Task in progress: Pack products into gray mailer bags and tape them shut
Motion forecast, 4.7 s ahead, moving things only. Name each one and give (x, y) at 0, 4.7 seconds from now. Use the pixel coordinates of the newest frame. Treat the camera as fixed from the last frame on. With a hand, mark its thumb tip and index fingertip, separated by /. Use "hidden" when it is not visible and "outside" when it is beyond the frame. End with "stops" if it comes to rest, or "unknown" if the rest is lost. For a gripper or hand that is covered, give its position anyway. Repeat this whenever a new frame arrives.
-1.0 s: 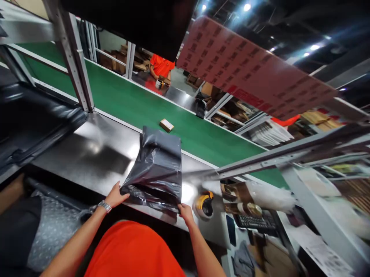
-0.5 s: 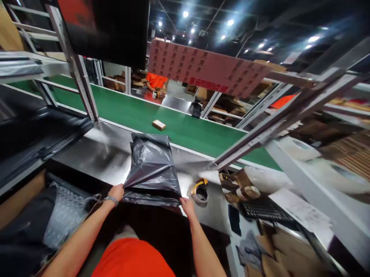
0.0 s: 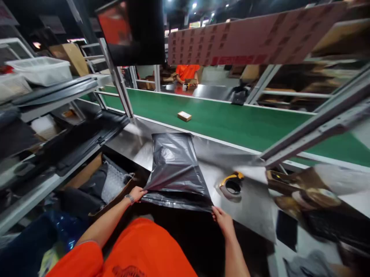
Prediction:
gray mailer bag package: (176, 172) (177, 164)
left hand: (148, 191)/(143, 196) (187, 183)/(193, 179)
right hand: (212, 204)/(211, 209) (209, 175)/(210, 182)

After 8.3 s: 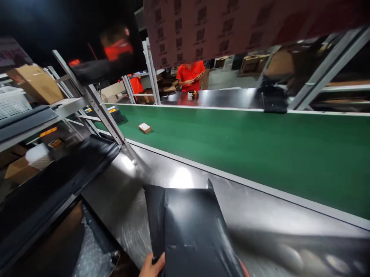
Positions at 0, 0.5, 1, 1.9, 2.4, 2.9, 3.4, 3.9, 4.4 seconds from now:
gray mailer bag package: hidden (206, 246) (222, 240) (201, 243) (193, 257) (212, 255) (206, 244) (201, 252) (204, 253)

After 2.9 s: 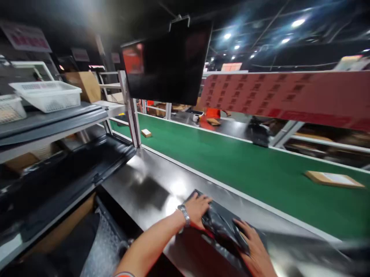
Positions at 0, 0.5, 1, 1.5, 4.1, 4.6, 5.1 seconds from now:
gray mailer bag package: (219, 235) (214, 228) (211, 232) (214, 232) (208, 235) (208, 235) (213, 233)
yellow tape dispenser: outside outside outside outside (223, 213) (230, 224) hidden
left hand: (210, 236)/(210, 208) (204, 224)/(209, 202) (197, 228)/(202, 210) (217, 243)/(202, 209) (175, 191)/(175, 189) (179, 204)/(178, 194) outside/(245, 262)
right hand: (231, 237)/(225, 225) (217, 240)/(225, 213) (212, 235)/(209, 221) (215, 238)/(208, 219) (215, 213)/(210, 202) (230, 228)/(223, 217) unknown

